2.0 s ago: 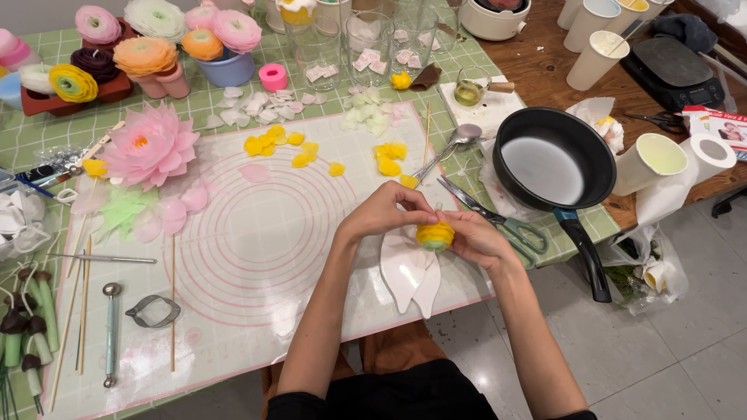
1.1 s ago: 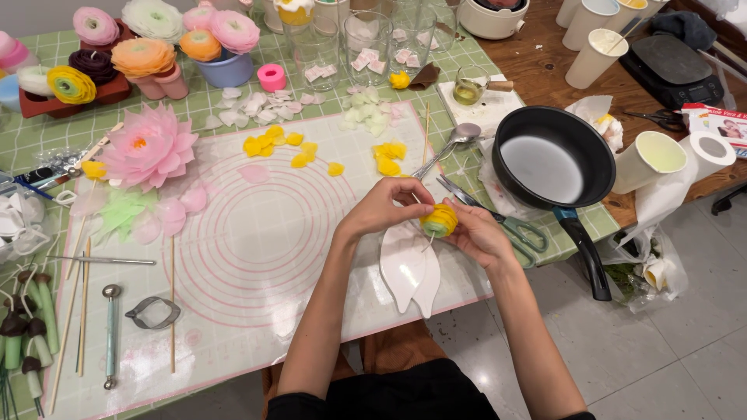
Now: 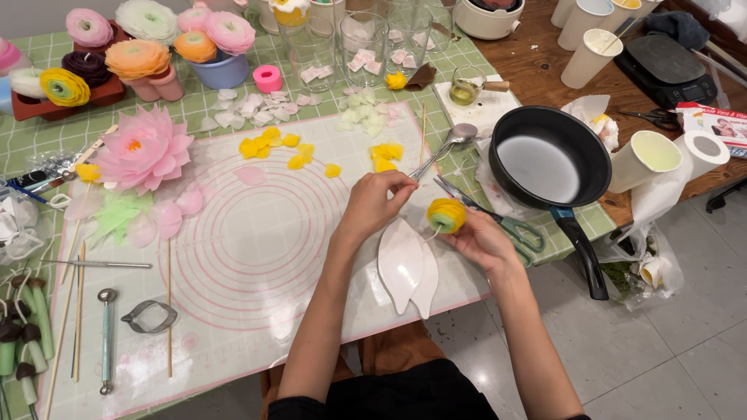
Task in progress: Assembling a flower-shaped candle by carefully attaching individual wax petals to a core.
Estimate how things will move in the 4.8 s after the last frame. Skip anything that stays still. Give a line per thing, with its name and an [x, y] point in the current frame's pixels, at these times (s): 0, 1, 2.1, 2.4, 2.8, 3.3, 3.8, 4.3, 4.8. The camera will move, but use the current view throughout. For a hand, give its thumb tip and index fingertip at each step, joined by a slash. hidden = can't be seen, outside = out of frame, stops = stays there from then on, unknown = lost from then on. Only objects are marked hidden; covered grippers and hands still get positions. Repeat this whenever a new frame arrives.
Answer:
yellow wax flower candle with green center: [446, 216] [450, 223] [452, 227] [454, 213] [447, 203] [440, 185] [426, 175] [462, 170] [459, 181]
left hand: [412, 191]/[414, 187] [437, 205]/[440, 204] [436, 214]/[444, 210] [435, 212]/[444, 197] [427, 199]/[437, 192] [436, 210]/[436, 159] [418, 183]/[424, 163] [417, 175]/[421, 169] [439, 198]/[448, 198]
right hand: [461, 204]/[447, 201] [456, 217]/[440, 210] [458, 219]/[439, 212] [457, 210]/[443, 199] [447, 204]/[436, 193] [444, 193]/[428, 187] [425, 205]/[432, 187] [445, 185]/[441, 178] [440, 201]/[431, 184]

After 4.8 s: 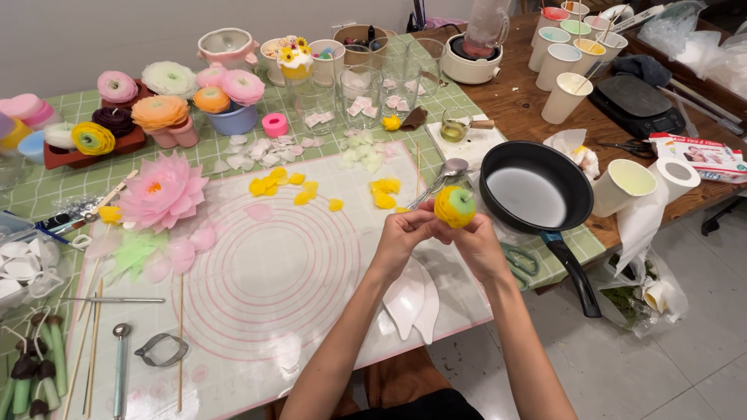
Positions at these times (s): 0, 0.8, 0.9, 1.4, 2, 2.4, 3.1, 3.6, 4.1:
yellow wax flower candle with green center: [455, 207] [461, 197] [451, 189] [442, 195] [435, 191] [452, 203] [463, 203] [460, 207] [458, 200]
left hand: [438, 223]/[447, 223] [439, 220]/[447, 216] [433, 214]/[443, 216] [432, 220]/[442, 217] [421, 212]/[438, 215] [432, 222]/[446, 234] [434, 219]/[449, 243] [436, 219]/[445, 218] [435, 210]/[432, 203]
right hand: [439, 225]/[430, 210] [444, 210]/[433, 207] [447, 214]/[435, 212] [439, 214]/[435, 207] [454, 221]/[454, 202] [447, 219]/[434, 217] [451, 216]/[435, 219] [443, 218]/[430, 213] [444, 218]/[436, 221]

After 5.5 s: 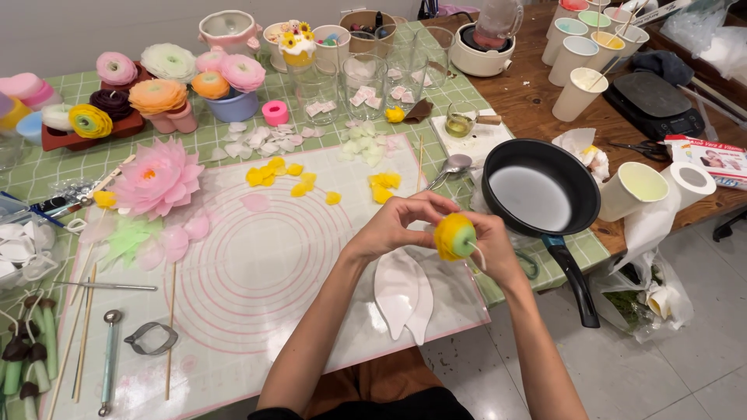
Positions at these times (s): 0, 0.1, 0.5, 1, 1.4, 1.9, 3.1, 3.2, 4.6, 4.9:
yellow wax flower candle with green center: [455, 237] [456, 234] [441, 214] [446, 219] [452, 218] [458, 219] [468, 210] [460, 209] [456, 216] [454, 218]
left hand: [436, 247]/[444, 230] [435, 243]/[442, 229] [429, 222]/[433, 216] [430, 229]/[433, 223] [431, 225]/[438, 219] [435, 227]/[441, 221] [440, 225]/[449, 218] [437, 225]/[446, 218] [432, 227]/[437, 229] [430, 226]/[436, 232]
right hand: [445, 238]/[442, 227] [449, 236]/[446, 228] [433, 239]/[444, 208] [426, 242]/[435, 207] [433, 237]/[437, 203] [436, 238]/[440, 202] [447, 218]/[438, 206] [437, 227]/[434, 206] [446, 224]/[448, 215] [444, 225]/[447, 215]

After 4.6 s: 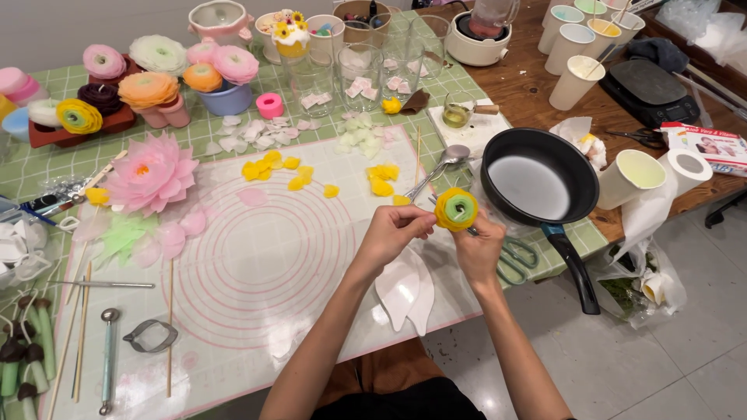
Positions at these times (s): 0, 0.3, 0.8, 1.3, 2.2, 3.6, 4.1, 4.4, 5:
yellow wax flower candle with green center: [456, 209] [454, 211] [455, 216] [453, 215] [453, 203] [439, 209] [441, 219] [442, 221] [439, 227]
left hand: [432, 220]/[437, 222] [430, 220]/[436, 225] [421, 208]/[428, 212] [425, 214]/[435, 210] [428, 218]/[435, 198] [425, 227]/[425, 194] [423, 215]/[432, 198] [425, 219]/[434, 201] [424, 216]/[430, 209]
right hand: [446, 217]/[448, 208] [444, 218]/[447, 208] [442, 220]/[441, 212] [443, 221]/[442, 217] [442, 212]/[444, 203] [432, 227]/[433, 213] [435, 221]/[436, 210] [436, 221]/[436, 213] [434, 225]/[436, 220]

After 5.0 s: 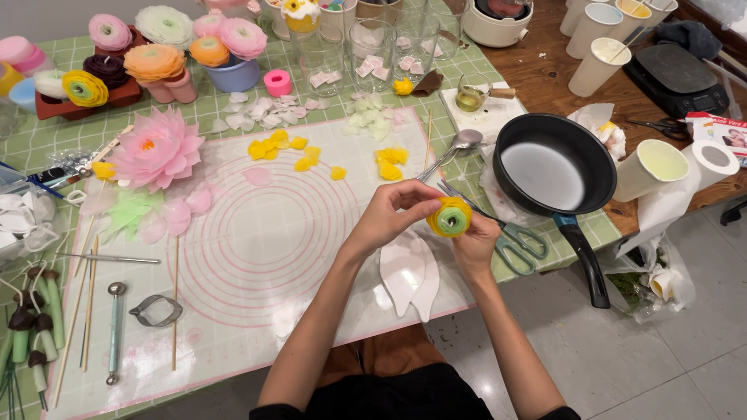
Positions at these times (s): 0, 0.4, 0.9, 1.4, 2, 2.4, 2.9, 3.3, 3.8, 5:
yellow wax flower candle with green center: [449, 217] [446, 216] [442, 210] [438, 198] [435, 187] [436, 186] [433, 187] [427, 188] [486, 194] [405, 238]
metal needle tool: [112, 258] [112, 258] [112, 258] [112, 258] [112, 258] [112, 258] [112, 258] [112, 258] [112, 258] [142, 252]
left hand: [435, 205]/[442, 198] [433, 210]/[438, 199] [417, 191]/[429, 181] [439, 229]/[441, 171] [429, 215]/[442, 158] [415, 178]/[417, 172] [420, 189]/[417, 181] [415, 187]/[409, 180] [395, 152]/[386, 155] [115, 257]/[123, 250]
right hand: [445, 215]/[446, 209] [440, 215]/[443, 205] [437, 212]/[442, 199] [432, 203]/[442, 197] [430, 193]/[434, 177] [429, 189]/[433, 176] [426, 189]/[431, 173] [425, 192]/[428, 178] [472, 202]/[473, 192] [402, 247]/[397, 232]

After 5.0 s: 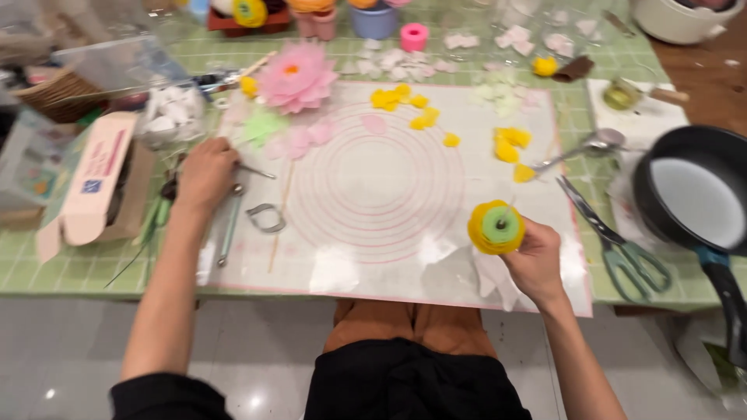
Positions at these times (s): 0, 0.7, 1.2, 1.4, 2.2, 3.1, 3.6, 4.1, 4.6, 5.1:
yellow wax flower candle with green center: [496, 228] [510, 237] [511, 237] [512, 238] [632, 197] [606, 235] [625, 219] [642, 214] [610, 212] [605, 213]
metal needle tool: [250, 169] [430, 201] [455, 221] [456, 226] [495, 263] [531, 241] [561, 228] [575, 253] hidden hidden
left hand: [228, 167]/[235, 164] [467, 212]/[452, 203] [487, 228]/[473, 218] [488, 232]/[475, 223] [508, 244]/[526, 230] [558, 247]/[546, 232] [544, 213]/[568, 208] [561, 228]/[583, 221] [594, 246]/[608, 242] [602, 247]/[615, 242]
right hand: [489, 236]/[489, 219] [507, 244]/[509, 220] [507, 245]/[508, 221] [507, 246]/[507, 222] [594, 204]/[583, 193] [586, 224]/[590, 212] [603, 224]/[621, 209] [618, 217]/[639, 218] [598, 216]/[616, 220] [600, 218]/[620, 216]

